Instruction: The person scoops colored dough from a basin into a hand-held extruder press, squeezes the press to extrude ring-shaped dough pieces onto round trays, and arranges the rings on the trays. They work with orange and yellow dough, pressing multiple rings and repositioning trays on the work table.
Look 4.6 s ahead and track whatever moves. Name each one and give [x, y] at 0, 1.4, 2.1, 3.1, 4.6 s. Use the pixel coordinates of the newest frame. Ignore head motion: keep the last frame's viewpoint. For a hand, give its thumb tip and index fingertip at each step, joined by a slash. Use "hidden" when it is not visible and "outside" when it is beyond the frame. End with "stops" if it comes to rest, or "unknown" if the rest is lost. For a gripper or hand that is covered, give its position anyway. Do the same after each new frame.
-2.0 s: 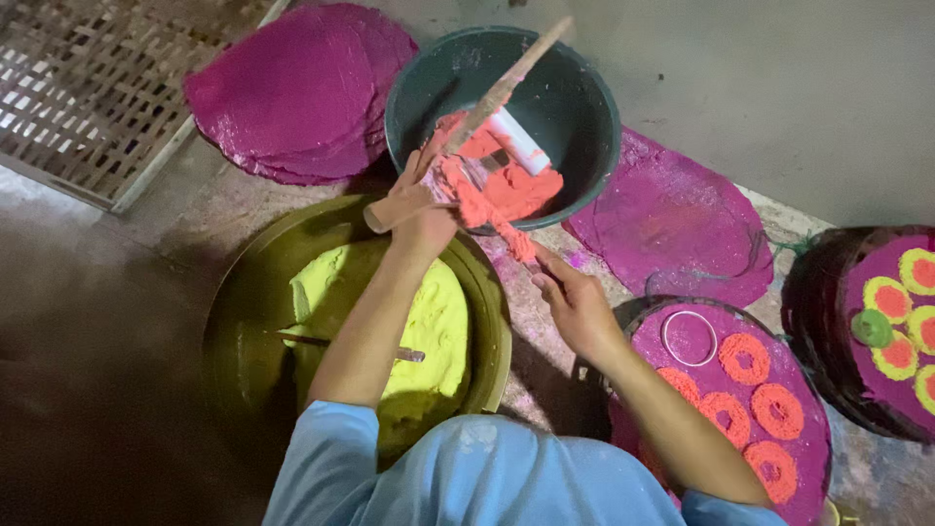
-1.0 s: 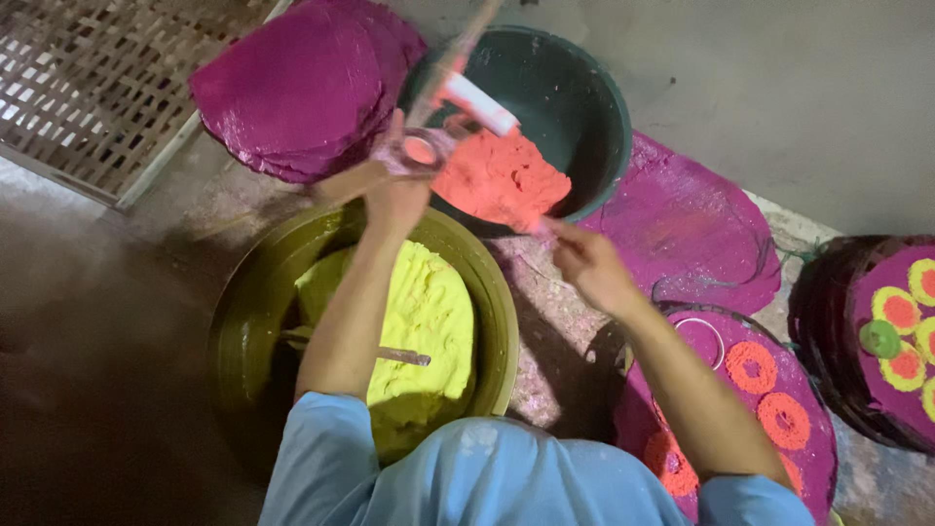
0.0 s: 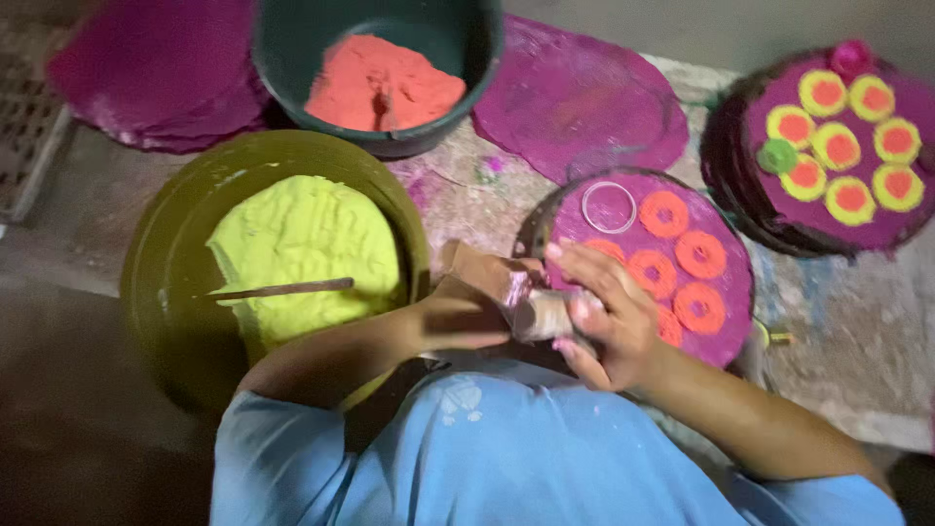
wooden dough press with orange residue: [519, 300] [751, 283] [751, 296] [588, 260] [602, 247]
round purple-lined tray of orange dough rings: [643, 275] [630, 274] [611, 277] [615, 270] [615, 270]
left hand: [529, 323]/[544, 298] [563, 321]/[539, 252] [530, 318]/[518, 276] [480, 183]/[506, 182] [521, 209]/[550, 222]
right hand: [556, 334]/[567, 290] [695, 372]/[701, 338] [697, 378]/[706, 332] [648, 280]/[639, 331] [649, 275]/[647, 299]

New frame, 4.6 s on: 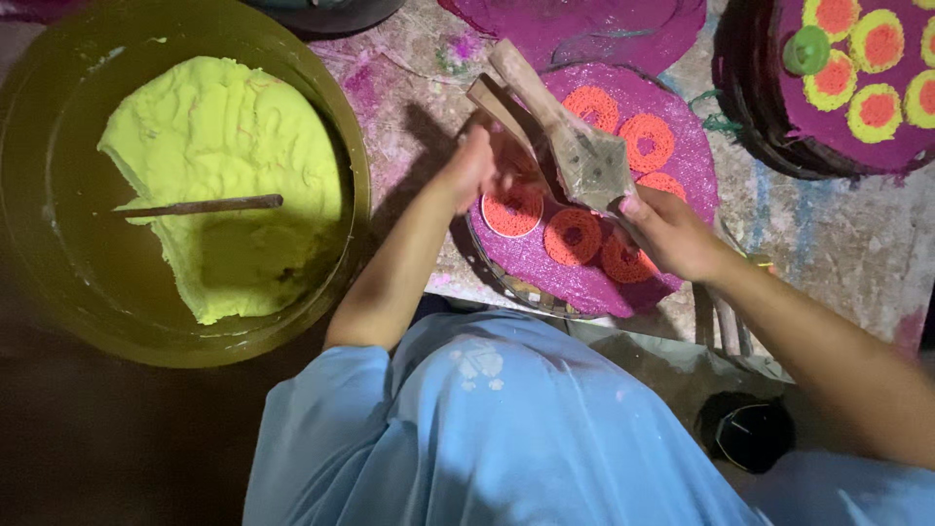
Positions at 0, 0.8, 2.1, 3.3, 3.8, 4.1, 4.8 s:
wooden dough press with orange residue: [577, 161] [706, 166] [841, 307] hidden hidden hidden hidden
grey dough press with yellow residue: [730, 300] [730, 300] [779, 289] outside outside outside outside
thin white ring mold: [511, 206] [513, 204] hidden [384, 188] stops
left hand: [486, 110]/[521, 127] [519, 241]/[506, 150] [488, 227]/[484, 181] [186, 296]/[194, 262] [165, 176]/[219, 147] [169, 139]/[202, 109] [93, 224]/[36, 215]
right hand: [624, 199]/[619, 225] [721, 241]/[669, 215] [725, 328]/[773, 311] [388, 303]/[396, 281] outside [235, 210]/[195, 161] outside

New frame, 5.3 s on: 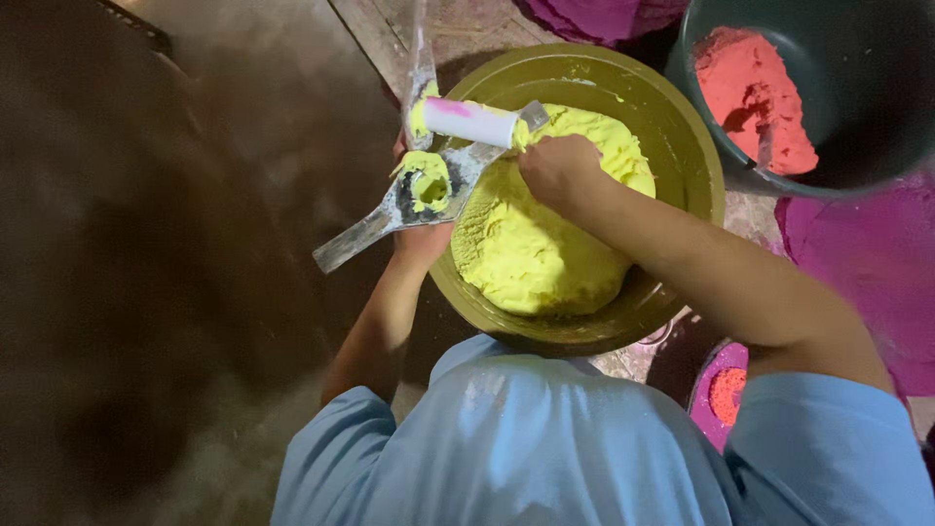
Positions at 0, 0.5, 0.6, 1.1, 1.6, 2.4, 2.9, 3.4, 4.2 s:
grey dough press with yellow residue: [434, 168] [449, 157] [448, 146] [551, 185] [524, 155] [543, 149] [531, 206] [536, 204] [530, 135]
long dark wooden spatula: [521, 224] [531, 238] [550, 247] [626, 207] [598, 192] [627, 233] [607, 247] [587, 249] [557, 233]
left hand: [467, 180]/[419, 127] [481, 169]/[436, 113] [482, 151]/[431, 89] [549, 226]/[543, 128] [534, 173]/[493, 88] [550, 162]/[514, 74] [535, 235]/[548, 169] [542, 225]/[551, 161] [534, 154]/[489, 51]
right hand: [540, 177]/[543, 175] [549, 244]/[541, 235] [589, 257]/[573, 242] [658, 245]/[646, 220] [620, 241]/[620, 187] [647, 266]/[634, 240] [639, 291]/[632, 261] [615, 285]/[608, 255] [581, 258]/[577, 218]

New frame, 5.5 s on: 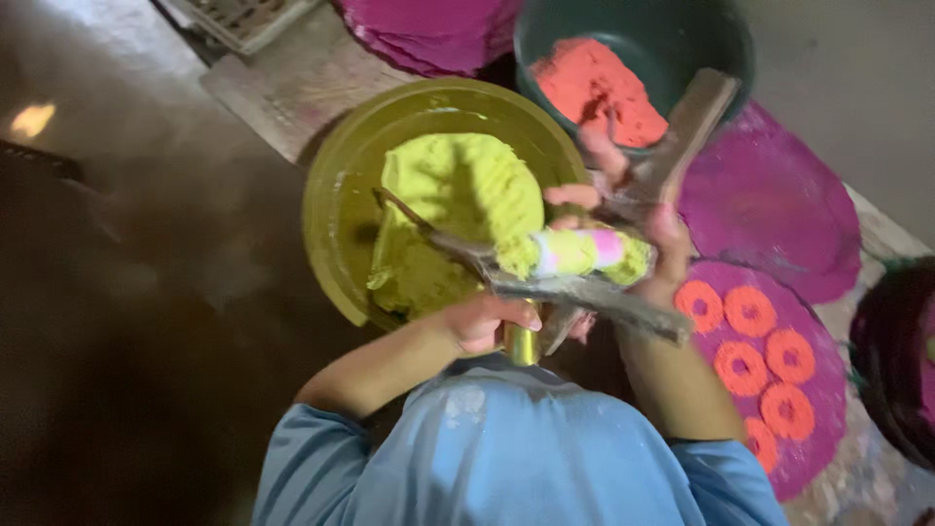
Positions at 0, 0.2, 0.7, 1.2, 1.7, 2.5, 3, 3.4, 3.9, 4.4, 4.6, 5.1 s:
grey dough press with yellow residue: [570, 263] [607, 320] [752, 393] [779, 423] [737, 372] [788, 338] [769, 327] [807, 460] [787, 463] [842, 433] [810, 410] [796, 419]
left hand: [530, 327]/[559, 300] [559, 346]/[586, 310] [707, 425]/[743, 398] [742, 292]/[829, 265] [678, 247]/[704, 254] [738, 205]/[768, 220] [745, 196]/[774, 217] [777, 300]/[817, 325] [752, 311]/[764, 338] [820, 281]/[833, 309] [789, 271]/[800, 301] [756, 274]/[790, 291]
right hand: [667, 221]/[658, 125] [740, 327]/[773, 222] [846, 491]/[932, 409] [864, 492]/[763, 468] [769, 420]/[738, 452] [825, 391]/[772, 415] [799, 382]/[753, 379] outside/[780, 525] [809, 517]/outside [875, 493]/[817, 505] [833, 465]/[798, 485] [843, 490]/[762, 465]

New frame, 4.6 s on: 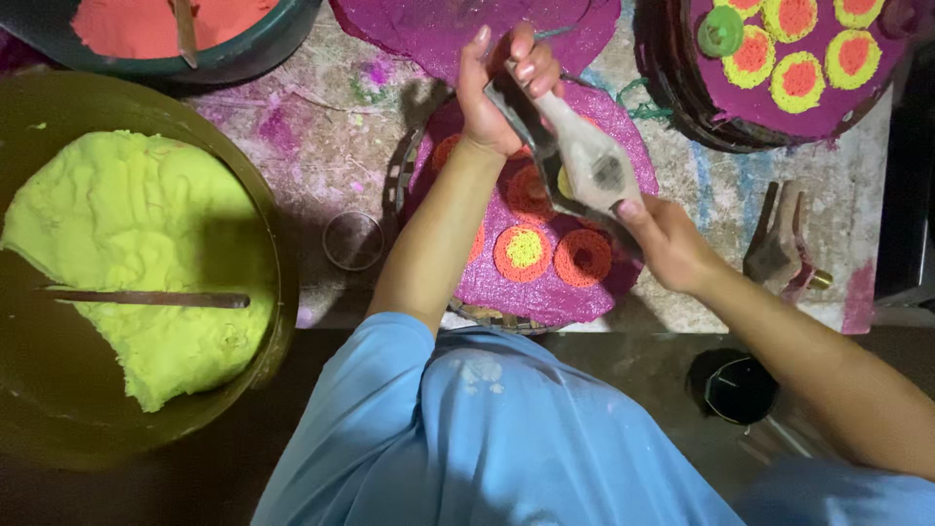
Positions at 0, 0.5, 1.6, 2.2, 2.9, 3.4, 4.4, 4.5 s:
grey dough press with yellow residue: [587, 168] [560, 205] [538, 269] [514, 247] [595, 244] [615, 227] [657, 132] [654, 111]
left hand: [485, 33]/[514, 62] [424, 78]/[479, 67] [394, 128]/[452, 132] [367, 118]/[414, 152] [486, 113]/[511, 144] [501, 82]/[525, 114] outside/[559, 22] outside/[551, 6]
right hand: [630, 202]/[624, 231] [626, 234]/[580, 242] [598, 255]/[578, 288] [569, 248]/[576, 267] [628, 254]/[626, 263] [642, 232]/[627, 248] [666, 160]/[654, 199] [666, 143]/[660, 175]

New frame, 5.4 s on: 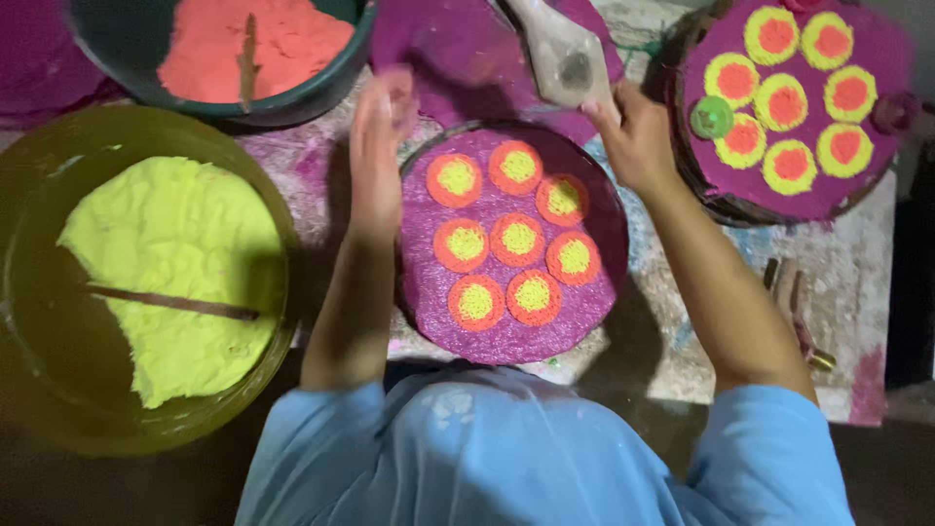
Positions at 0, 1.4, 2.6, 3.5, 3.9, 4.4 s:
grey dough press with yellow residue: [564, 61] [535, 74] stops
round purple-lined tray of orange dough rings: [511, 241] [784, 121] [809, 106] stops
left hand: [386, 105]/[412, 82] [634, 67]/[657, 22] [576, 155]/[592, 132] [629, 104]/[632, 76] [615, 86]/[616, 61] outside
right hand: [585, 109]/[597, 100] [896, 176]/[912, 147] [842, 332]/[861, 320] [847, 303]/[849, 289] [875, 169]/[911, 141] [825, 205]/[836, 196]

